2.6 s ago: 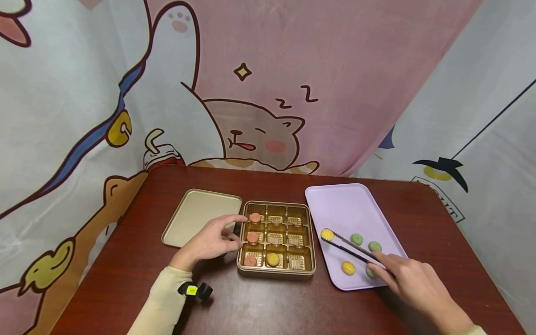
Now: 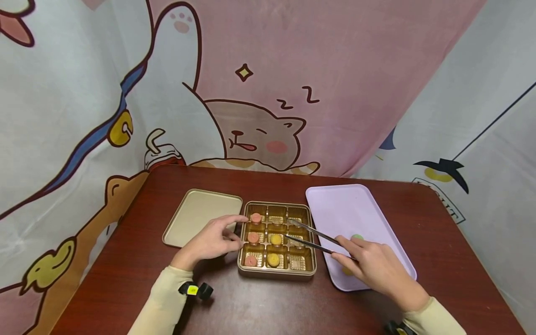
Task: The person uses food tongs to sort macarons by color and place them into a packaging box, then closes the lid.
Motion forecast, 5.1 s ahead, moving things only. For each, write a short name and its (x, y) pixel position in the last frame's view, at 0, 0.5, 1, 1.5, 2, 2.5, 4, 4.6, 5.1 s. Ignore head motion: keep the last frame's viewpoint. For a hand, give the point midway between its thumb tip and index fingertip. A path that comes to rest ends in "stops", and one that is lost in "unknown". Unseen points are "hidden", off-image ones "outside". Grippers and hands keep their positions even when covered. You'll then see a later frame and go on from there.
metal food tongs: (322, 242) (332, 245) (345, 250) (360, 258) (371, 267) (380, 276) (381, 280) (375, 269) (369, 259)
yellow macaron: (347, 270) (347, 270) (347, 270) (347, 270) (347, 270) (347, 270) (348, 265) (342, 252) (337, 241)
right hand: (341, 250) (350, 253) (367, 259) (382, 270) (393, 279) (405, 288) (403, 294) (397, 281) (390, 270)

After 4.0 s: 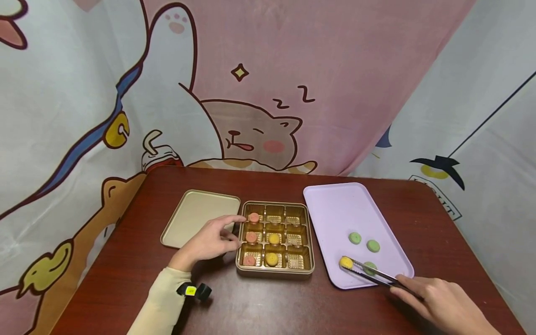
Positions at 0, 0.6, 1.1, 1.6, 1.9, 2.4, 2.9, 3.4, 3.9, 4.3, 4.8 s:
metal food tongs: (379, 277) (372, 267) (367, 257) (350, 242) (337, 235) (316, 224) (308, 220) (311, 221) (330, 226) (351, 230) (372, 242)
yellow macaron: (346, 263) (340, 250) (334, 239) (320, 226) (306, 220) (286, 210) (274, 217) stops
right hand: (401, 291) (394, 278) (387, 267) (370, 254) (355, 245) (334, 233) (325, 230) (328, 230) (348, 234) (371, 240) (393, 253)

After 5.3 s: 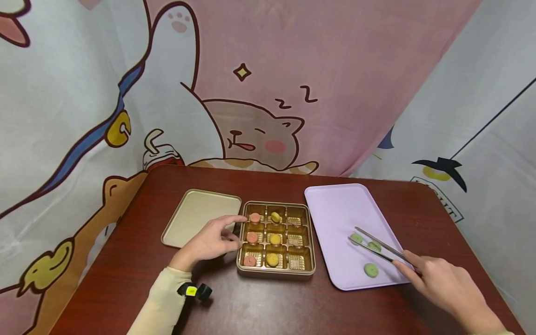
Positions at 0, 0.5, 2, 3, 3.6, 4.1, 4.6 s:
metal food tongs: (384, 250) (386, 255) (380, 250) (349, 253) (337, 265) stops
green macaron: (356, 239) (356, 239) (350, 232) (315, 238) (302, 253) (294, 261) (294, 261)
right hand: (407, 260) (408, 265) (402, 259) (371, 262) (358, 274) stops

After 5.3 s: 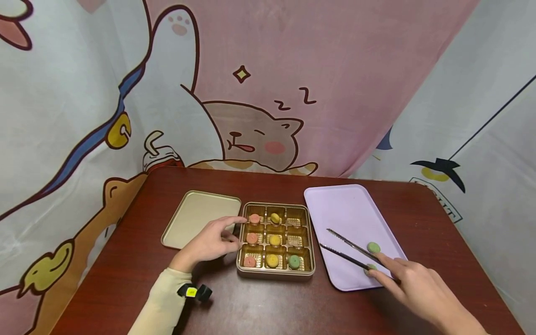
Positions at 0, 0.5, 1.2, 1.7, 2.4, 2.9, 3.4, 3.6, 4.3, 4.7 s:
metal food tongs: (357, 255) (384, 257) (399, 266) (400, 266) (397, 261) (379, 254) (354, 247) (346, 247) (331, 247) (334, 245)
green macaron: (374, 248) (374, 248) (374, 248) (373, 246) (369, 242) (351, 234) (326, 230) (318, 231) (300, 233) (296, 242)
right hand: (379, 266) (407, 270) (423, 278) (422, 278) (419, 274) (399, 269) (373, 259) (365, 258) (348, 255) (349, 253)

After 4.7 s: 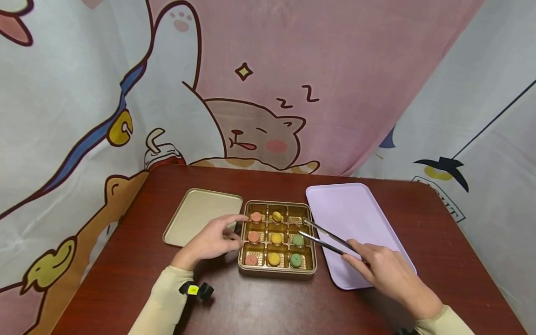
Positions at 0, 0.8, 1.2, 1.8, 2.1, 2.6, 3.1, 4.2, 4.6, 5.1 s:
metal food tongs: (336, 244) (363, 246) (380, 256) (396, 270) (402, 277) (407, 282) (405, 281) (390, 265) (378, 253) (352, 238)
green macaron: (372, 269) (372, 269) (372, 269) (372, 269) (372, 269) (372, 269) (372, 264) (357, 244) (346, 233) (322, 220)
right hand: (351, 253) (383, 259) (403, 270) (421, 282) (427, 288) (428, 294) (428, 293) (409, 278) (395, 263) (367, 246)

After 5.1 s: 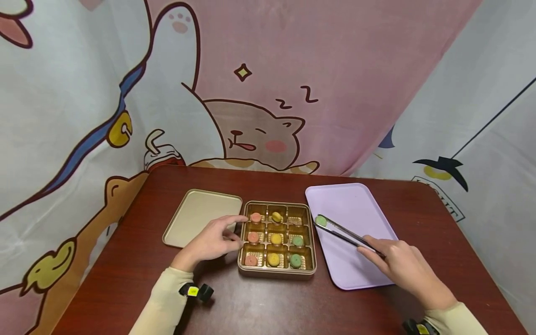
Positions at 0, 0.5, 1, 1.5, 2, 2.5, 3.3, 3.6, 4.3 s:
metal food tongs: (352, 238) (332, 228) (330, 228) (330, 225) (337, 227) (370, 220) (424, 239) stops
green macaron: (322, 221) (303, 213) (300, 213) (297, 220) stops
right hand: (366, 246) (348, 238) (345, 236) (346, 237) (352, 236) (389, 236) (448, 259) (448, 265) (448, 267)

